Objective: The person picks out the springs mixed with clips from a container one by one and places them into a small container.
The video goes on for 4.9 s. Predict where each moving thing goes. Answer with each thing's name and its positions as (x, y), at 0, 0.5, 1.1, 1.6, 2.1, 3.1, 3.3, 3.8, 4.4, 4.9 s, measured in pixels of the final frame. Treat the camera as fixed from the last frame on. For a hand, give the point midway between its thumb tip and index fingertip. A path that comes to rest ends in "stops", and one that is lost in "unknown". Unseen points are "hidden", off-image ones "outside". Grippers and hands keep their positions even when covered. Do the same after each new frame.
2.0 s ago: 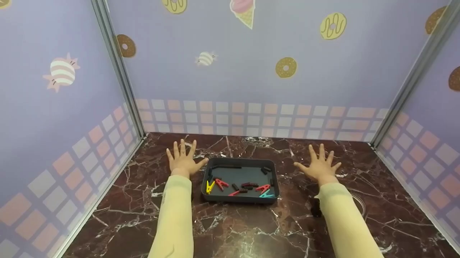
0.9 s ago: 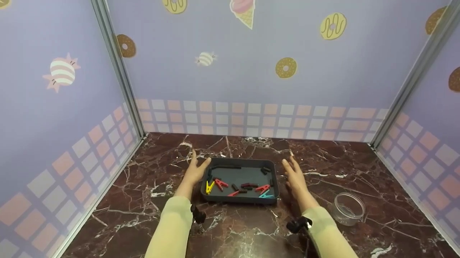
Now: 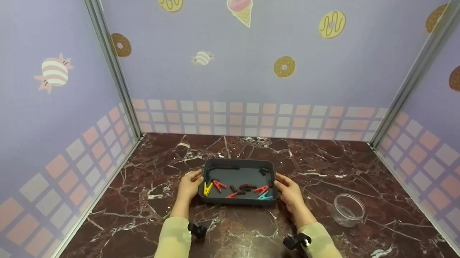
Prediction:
dark gray rectangular tray: (238, 182) (239, 183) (247, 188) (253, 194) (256, 198) stops
small brown spring: (241, 193) (243, 194) (250, 199) (255, 206) (259, 211) stops
small brown spring: (252, 186) (254, 187) (261, 192) (267, 199) (271, 204) stops
small black spring: (247, 190) (248, 191) (255, 196) (261, 202) (265, 208) stops
left hand: (200, 170) (201, 173) (208, 177) (212, 182) (216, 187) (217, 190) stops
right hand: (273, 174) (274, 176) (282, 182) (287, 188) (293, 193) stops

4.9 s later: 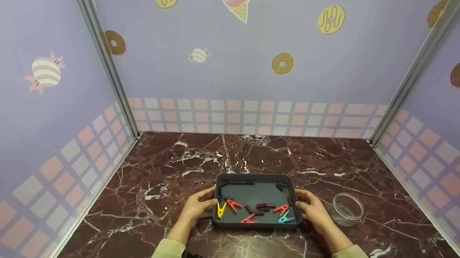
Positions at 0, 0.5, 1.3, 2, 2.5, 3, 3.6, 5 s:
small brown spring: (259, 214) (259, 214) (259, 214) (259, 214) (259, 214) (259, 213) (261, 209) (275, 195)
right hand: (292, 194) (296, 184) (265, 194) (258, 209) (257, 213) (261, 211) (263, 208) (274, 193)

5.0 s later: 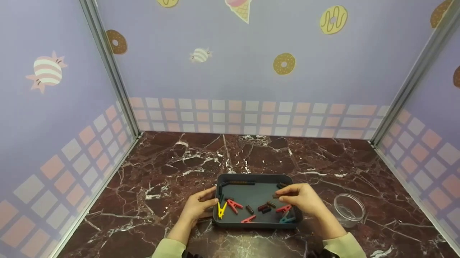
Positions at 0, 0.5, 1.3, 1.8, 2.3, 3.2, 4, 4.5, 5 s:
small brown spring: (276, 196) (301, 188) (343, 197) (345, 202) hidden hidden hidden (347, 212) (347, 212)
right hand: (275, 193) (300, 185) (340, 194) (344, 199) (343, 195) (332, 184) (302, 175) (280, 181) (272, 189)

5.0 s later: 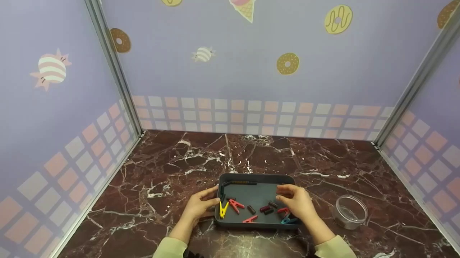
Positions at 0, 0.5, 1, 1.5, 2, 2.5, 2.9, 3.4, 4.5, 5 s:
small brown spring: (273, 205) (272, 204) (271, 204) (272, 203) (272, 200) (273, 196) (281, 192) (304, 188) (345, 199) (344, 203)
right hand: (274, 189) (271, 199) (270, 199) (270, 200) (269, 197) (270, 193) (278, 190) (301, 185) (343, 197) (343, 200)

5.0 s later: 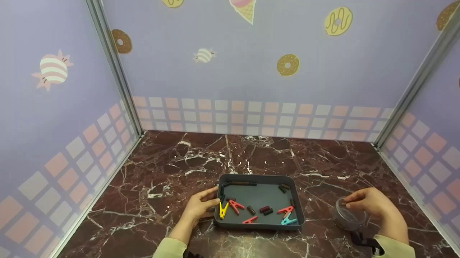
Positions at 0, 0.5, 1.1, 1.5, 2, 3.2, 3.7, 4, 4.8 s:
small brown spring: (344, 204) (353, 214) stops
right hand: (342, 201) (340, 198) (334, 190) (322, 184) (299, 185) (268, 208) (264, 210) stops

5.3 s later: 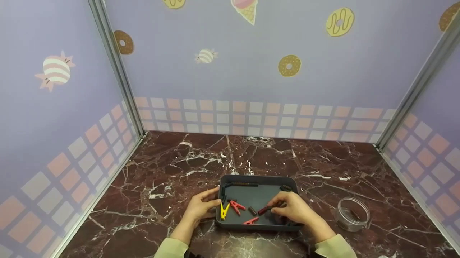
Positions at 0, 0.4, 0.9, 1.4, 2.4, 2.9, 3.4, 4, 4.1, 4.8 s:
small black spring: (270, 208) (279, 199) (306, 189) (331, 189) (346, 198) (350, 207) (354, 218) stops
right hand: (267, 205) (277, 196) (304, 187) (330, 186) (343, 196) (336, 190) (324, 186) (306, 185) (302, 186) (277, 193)

